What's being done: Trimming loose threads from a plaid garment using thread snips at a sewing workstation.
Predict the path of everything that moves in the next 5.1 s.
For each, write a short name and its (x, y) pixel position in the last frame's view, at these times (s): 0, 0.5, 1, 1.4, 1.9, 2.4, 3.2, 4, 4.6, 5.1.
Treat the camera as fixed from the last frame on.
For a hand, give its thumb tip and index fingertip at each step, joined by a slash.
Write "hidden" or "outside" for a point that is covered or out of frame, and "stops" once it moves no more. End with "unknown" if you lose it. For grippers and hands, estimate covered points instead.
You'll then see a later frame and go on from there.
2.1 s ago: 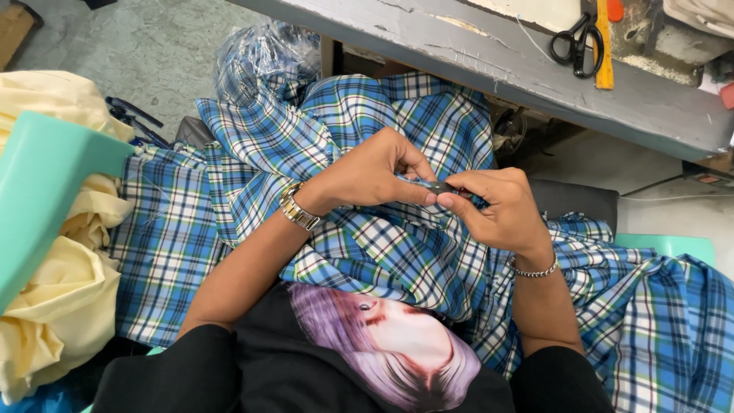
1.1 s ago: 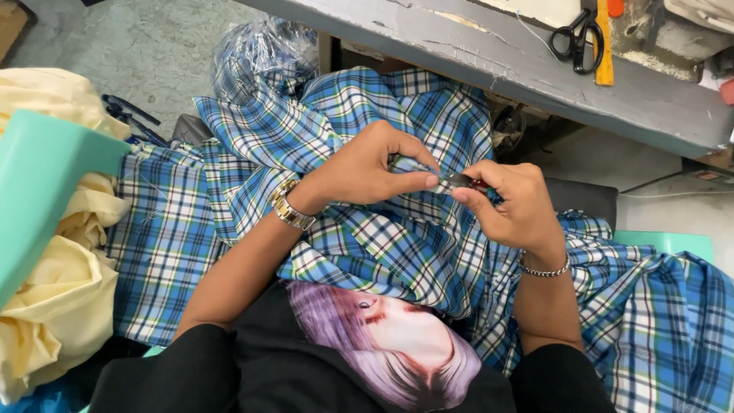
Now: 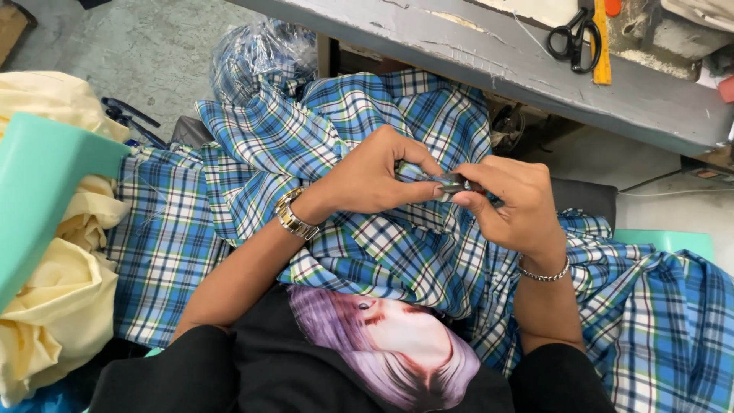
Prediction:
blue plaid garment: (384, 223) (385, 222) (386, 222) (385, 223) (385, 224) (385, 224) (385, 224) (384, 208) (399, 223) (399, 209)
red-handled thread snips: (462, 184) (461, 181) (462, 179) (460, 179) (461, 180) (461, 179) (458, 182) (515, 179) (628, 245) (564, 143)
left hand: (445, 187)/(455, 183) (445, 185)/(455, 179) (448, 185)/(459, 178) (452, 185)/(461, 179) (455, 185)/(463, 181) (450, 183)/(451, 185) (452, 187)/(444, 192) (425, 119)/(436, 125) (485, 191)/(458, 180) (482, 149)/(477, 159)
right hand: (455, 192)/(454, 175) (459, 185)/(454, 174) (457, 186)/(456, 175) (455, 184)/(457, 176) (451, 185)/(454, 177) (445, 186)/(447, 171) (442, 187)/(451, 176) (475, 169)/(480, 178) (577, 229)/(564, 229) (549, 143)/(560, 122)

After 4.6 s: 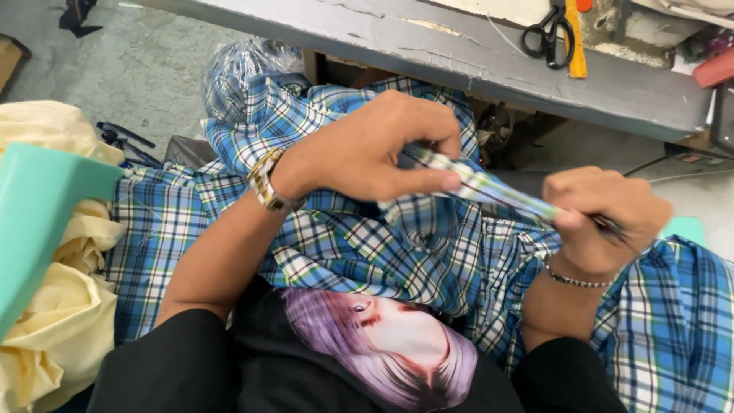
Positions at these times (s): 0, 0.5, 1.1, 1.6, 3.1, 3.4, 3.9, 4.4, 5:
red-handled thread snips: (608, 226) (542, 132) (494, 150) (481, 157) (471, 162) stops
left hand: (462, 182)/(437, 174) (460, 143)/(456, 153) (454, 154)/(469, 145) (452, 159)/(467, 152) (449, 166)/(458, 170) (450, 165)/(459, 169) (454, 164)/(460, 168) (449, 164)/(461, 160) (448, 161)/(459, 157)
right hand: (557, 214)/(547, 216) (527, 133)/(537, 112) (477, 160)/(493, 142) (469, 166)/(482, 153) (456, 170)/(471, 157) (457, 170)/(472, 156) (460, 167)/(477, 152) (458, 171)/(471, 157) (459, 167)/(474, 157)

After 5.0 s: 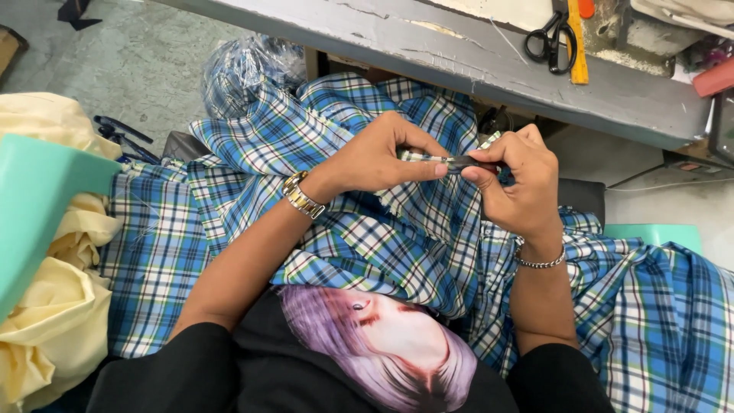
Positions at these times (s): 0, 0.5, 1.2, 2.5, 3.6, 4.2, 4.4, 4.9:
left hand: (448, 163)/(459, 159) (446, 171)/(452, 171) (445, 172)/(449, 175) (444, 172)/(452, 172) (435, 169)/(440, 163) (441, 168)/(453, 166) (441, 168)/(452, 165) (437, 164)/(450, 159)

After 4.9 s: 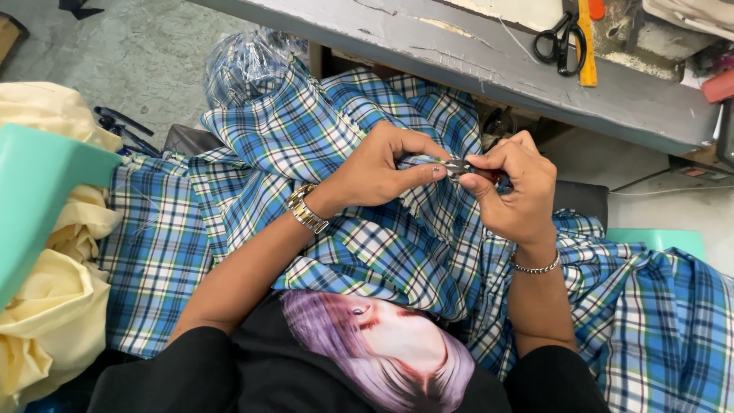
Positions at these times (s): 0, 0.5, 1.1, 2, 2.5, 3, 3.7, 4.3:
blue plaid garment: (381, 219) (382, 219) (382, 219) (383, 221) (383, 223) (382, 214) (384, 211) (391, 241)
red-handled thread snips: (474, 170) (471, 172) (469, 169) (465, 173) (462, 172) (483, 178) (538, 180) (549, 175)
left hand: (443, 167)/(458, 162) (450, 171)/(461, 168) (451, 168)/(458, 168) (448, 172)/(445, 180) (443, 175)/(442, 182) (419, 130)/(433, 143) (378, 142)/(358, 144) (412, 216)/(413, 199)
right hand: (459, 173)/(472, 163) (455, 177)/(470, 166) (452, 175)/(468, 164) (446, 178)/(460, 168) (446, 174)/(460, 165) (450, 174)/(463, 176) (505, 164)/(513, 169) (515, 157)/(526, 167)

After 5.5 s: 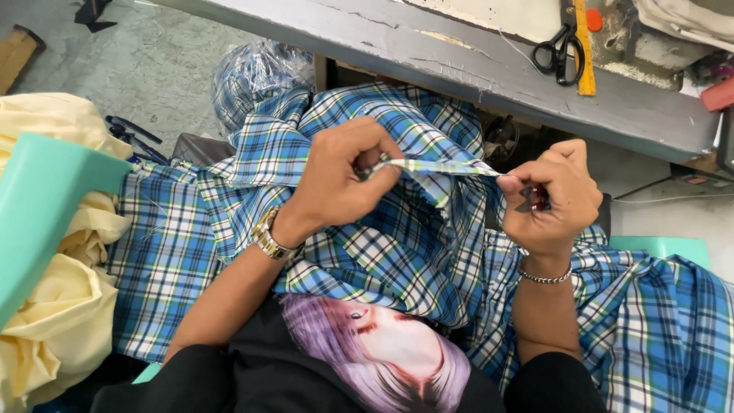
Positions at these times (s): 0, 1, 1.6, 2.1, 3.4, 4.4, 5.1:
blue plaid garment: (390, 224) (386, 228) (382, 213) (368, 208) (373, 221) (371, 231) (369, 232)
red-handled thread snips: (534, 198) (525, 196) (585, 184) (590, 215) (497, 183) (477, 191) (471, 193)
left hand: (395, 167)/(396, 169) (399, 173)/(410, 179) (263, 162)/(275, 161) (45, 91)/(36, 79) (436, 173)/(443, 172) (446, 191)/(458, 183) (442, 195)/(448, 193)
right hand: (500, 175)/(511, 183) (493, 178)/(508, 184) (560, 157)/(564, 171) (567, 198)/(558, 209) (464, 177)/(483, 171) (455, 191)/(474, 183) (450, 194)/(466, 185)

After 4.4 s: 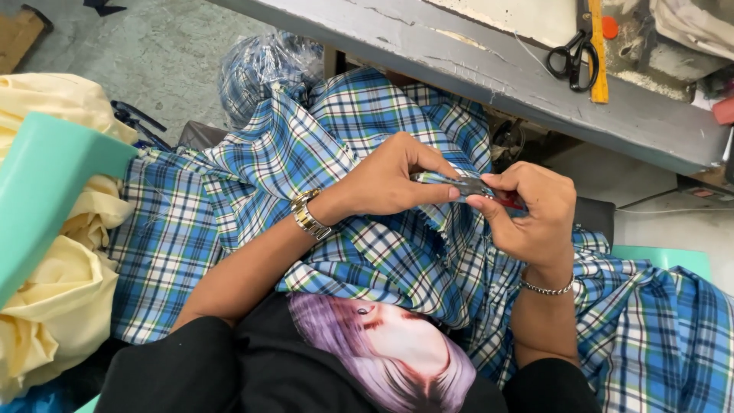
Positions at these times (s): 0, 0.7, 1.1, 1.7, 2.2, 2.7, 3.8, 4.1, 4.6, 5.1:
red-handled thread snips: (489, 192) (482, 193) (478, 194) (470, 192) (476, 194) (480, 191) (476, 191) (477, 191) (481, 187) (485, 196)
left hand: (460, 189)/(472, 182) (455, 193)/(461, 192) (458, 195)/(451, 199) (461, 197)/(447, 201) (450, 201)/(440, 192) (450, 188)/(453, 187) (451, 193)/(461, 186) (451, 189)/(457, 184) (451, 190)/(456, 185) (452, 188)/(451, 181)
right hand: (467, 190)/(486, 184) (461, 193)/(478, 185) (458, 195)/(474, 187) (455, 196)/(472, 187) (457, 194)/(473, 188) (458, 194)/(476, 183) (455, 195)/(474, 183) (457, 191)/(473, 182) (467, 191)/(480, 178) (451, 188)/(460, 189)

